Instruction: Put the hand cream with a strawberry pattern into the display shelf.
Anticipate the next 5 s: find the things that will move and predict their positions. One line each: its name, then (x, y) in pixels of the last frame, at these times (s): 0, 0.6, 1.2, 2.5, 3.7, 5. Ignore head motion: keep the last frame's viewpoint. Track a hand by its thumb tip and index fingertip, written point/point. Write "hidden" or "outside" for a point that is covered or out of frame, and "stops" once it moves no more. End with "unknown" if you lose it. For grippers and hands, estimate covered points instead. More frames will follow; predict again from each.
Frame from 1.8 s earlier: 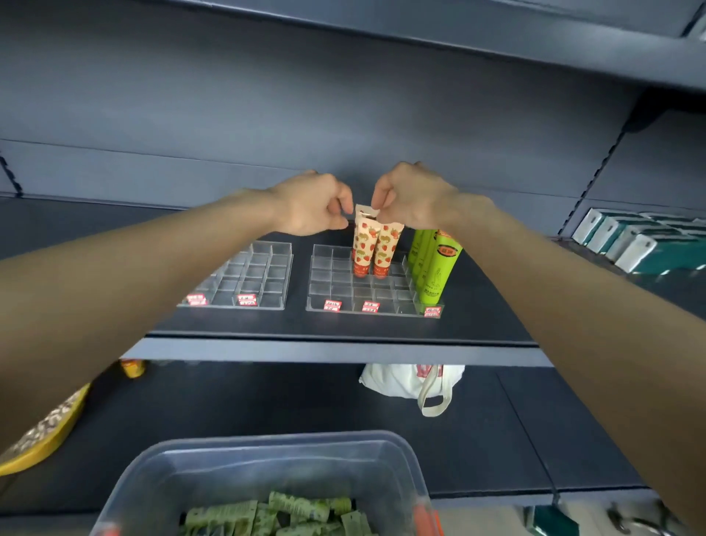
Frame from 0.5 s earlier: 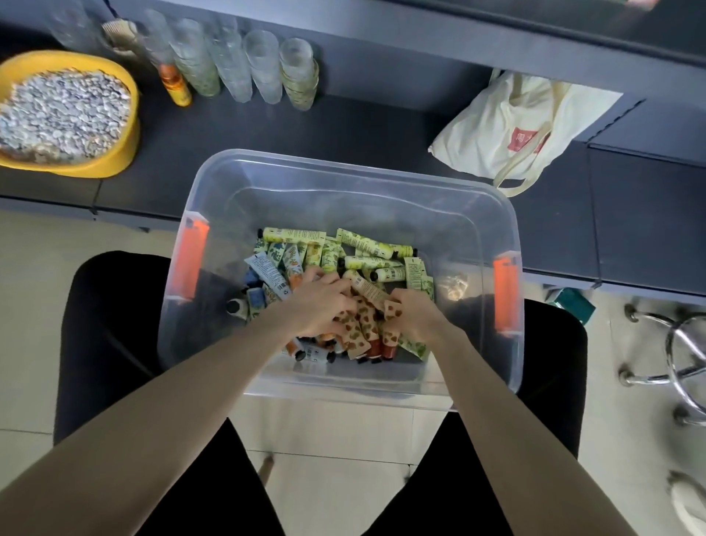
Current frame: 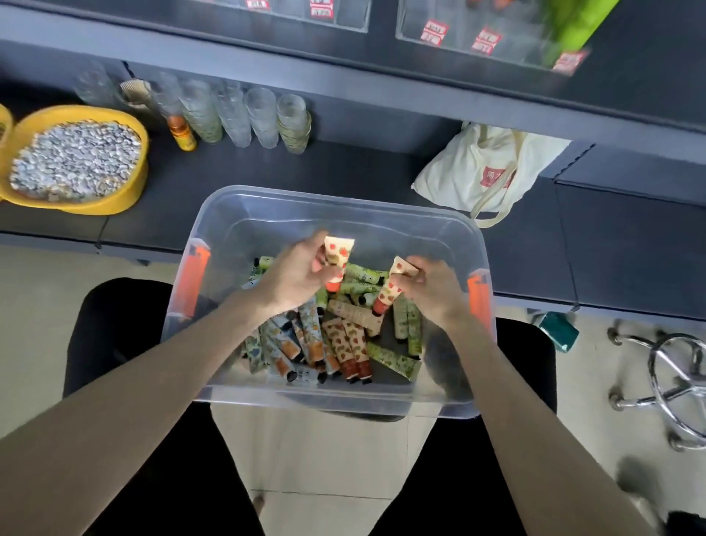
strawberry-pattern hand cream tube: (336, 262) outside outside outside hidden hidden
strawberry-pattern hand cream tube: (394, 284) outside outside outside hidden hidden
strawberry-pattern hand cream tube: (353, 315) (353, 315) hidden hidden (356, 312) (377, 312)
left hand: (342, 267)/(336, 252) outside outside outside (341, 316)/(344, 300) (339, 304)/(336, 295)
right hand: (391, 275)/(392, 275) outside outside outside (352, 321)/(364, 307) (371, 310)/(389, 299)

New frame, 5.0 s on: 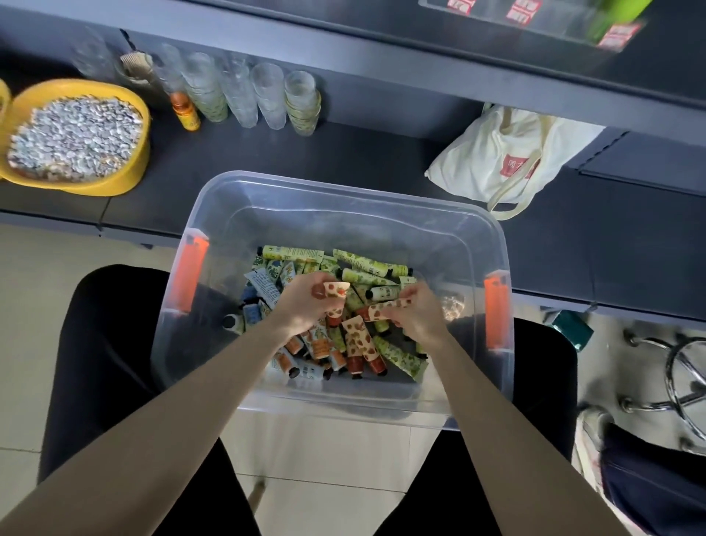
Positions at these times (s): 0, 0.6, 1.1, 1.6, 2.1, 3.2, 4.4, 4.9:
strawberry-pattern hand cream tube: (334, 301) (464, 56) outside outside outside outside stops
strawberry-pattern hand cream tube: (384, 309) (565, 32) outside outside outside outside hidden hidden
strawberry-pattern hand cream tube: (365, 343) (365, 343) hidden hidden hidden hidden (368, 349) (387, 343)
left hand: (344, 301)/(341, 291) (501, 44)/(496, 10) outside outside outside outside (337, 312)/(338, 285) (363, 331)/(353, 300)
right hand: (378, 308)/(398, 296) outside outside outside outside outside (360, 338)/(355, 317) (391, 328)/(394, 321)

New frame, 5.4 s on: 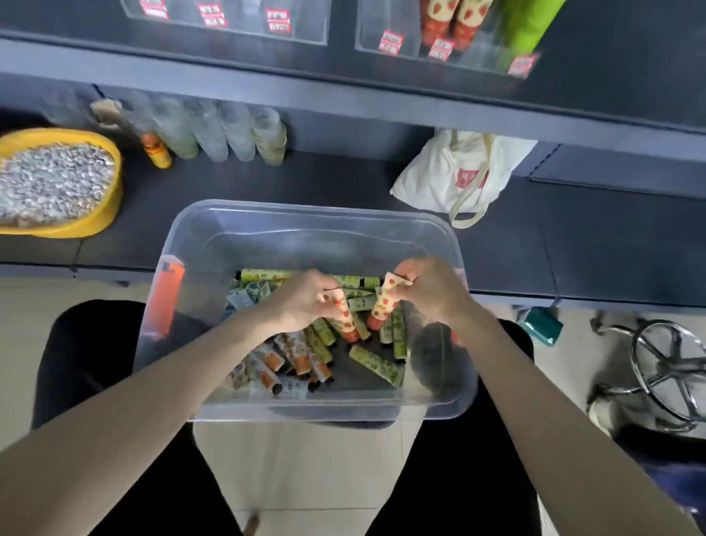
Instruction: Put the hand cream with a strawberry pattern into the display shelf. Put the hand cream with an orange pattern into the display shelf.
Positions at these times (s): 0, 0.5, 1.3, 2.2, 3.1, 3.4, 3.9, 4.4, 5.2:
strawberry-pattern hand cream tube: (341, 314) outside outside outside stops
strawberry-pattern hand cream tube: (386, 300) (552, 4) outside outside outside stops
left hand: (344, 314)/(336, 308) outside outside outside outside outside (310, 220)/(314, 209) (288, 314)/(276, 295) (280, 310)/(270, 283)
right hand: (390, 289)/(395, 284) outside outside outside outside outside (354, 229)/(347, 223) (323, 331)/(329, 304) (298, 325)/(315, 328)

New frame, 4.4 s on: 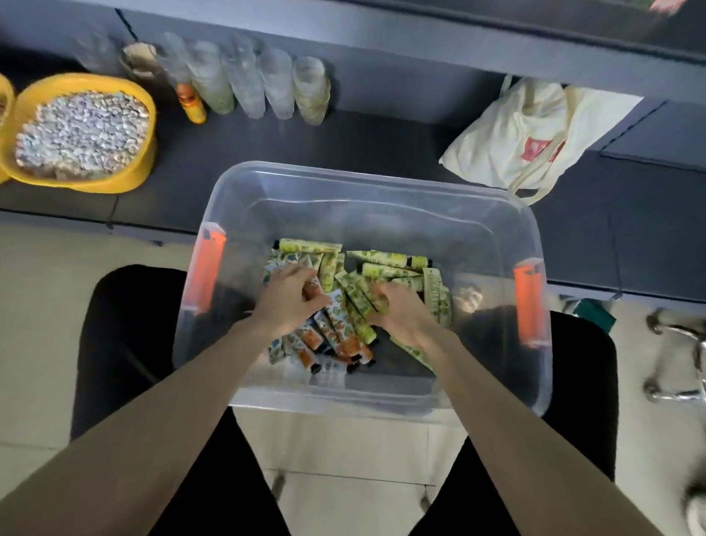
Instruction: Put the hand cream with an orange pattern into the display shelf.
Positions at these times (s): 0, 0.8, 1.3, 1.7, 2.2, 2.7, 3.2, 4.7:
orange-pattern hand cream tube: hidden hidden (302, 316) (310, 316) (364, 178) outside outside outside
orange-pattern hand cream tube: (342, 323) (342, 323) (335, 323) (360, 320) (481, 201) hidden outside outside
left hand: (331, 293)/(316, 271) (322, 289)/(311, 257) (316, 303)/(306, 259) (328, 314)/(305, 278) (354, 166)/(357, 161) outside outside outside
right hand: (366, 315)/(372, 285) (340, 305)/(356, 309) (326, 329)/(333, 291) (348, 318)/(355, 289) (480, 187)/(487, 186) outside outside outside

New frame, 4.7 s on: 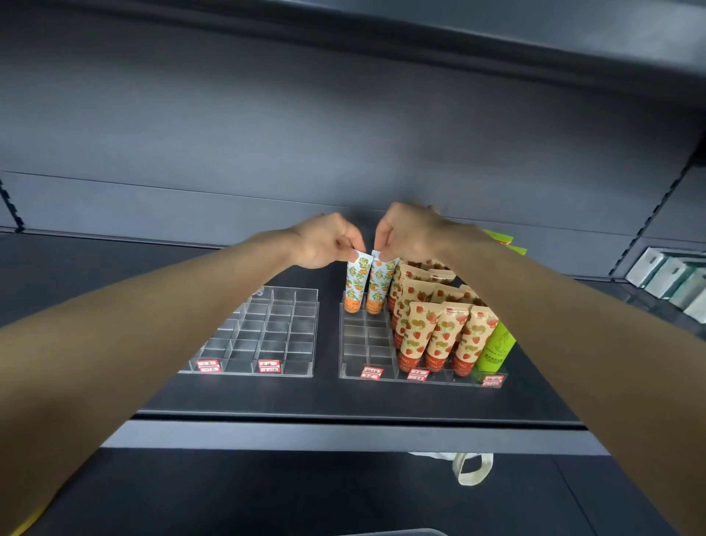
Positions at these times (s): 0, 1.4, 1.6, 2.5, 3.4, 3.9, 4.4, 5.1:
orange-pattern hand cream tube: (379, 283) hidden hidden hidden hidden (387, 308) stops
orange-pattern hand cream tube: hidden hidden hidden outside outside outside (326, 450) (351, 273)
orange-pattern hand cream tube: outside outside outside outside outside outside (411, 518) (391, 259)
left hand: (359, 254)/(364, 255) outside outside outside outside outside (319, 486)/(320, 474) (352, 255)/(351, 250)
right hand: (377, 254)/(373, 251) outside outside outside outside outside (394, 504)/(445, 519) (401, 242)/(404, 235)

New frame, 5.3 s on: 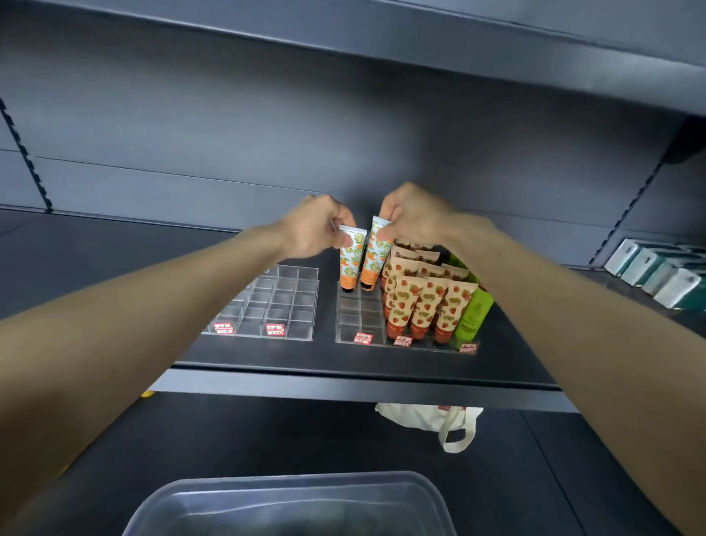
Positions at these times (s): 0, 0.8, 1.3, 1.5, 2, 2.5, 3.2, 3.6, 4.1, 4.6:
orange-pattern hand cream tube: (351, 257) (353, 273) stops
orange-pattern hand cream tube: (376, 252) (373, 273) stops
orange-pattern hand cream tube: hidden hidden hidden hidden hidden hidden outside outside outside (328, 358)
orange-pattern hand cream tube: hidden hidden hidden hidden hidden hidden outside outside (374, 504) (406, 333)
left hand: (351, 241)/(352, 237) (354, 253)/(360, 251) (353, 251)/(357, 250) (351, 248)/(353, 244) (295, 345)/(301, 334) outside outside outside (295, 518)/(295, 501) (317, 324)/(327, 315)
right hand: (377, 238)/(380, 228) (370, 251)/(371, 242) (373, 251)/(370, 243) (376, 241)/(371, 235) (349, 328)/(340, 315) outside outside outside (365, 511)/(368, 494) (394, 333)/(406, 299)

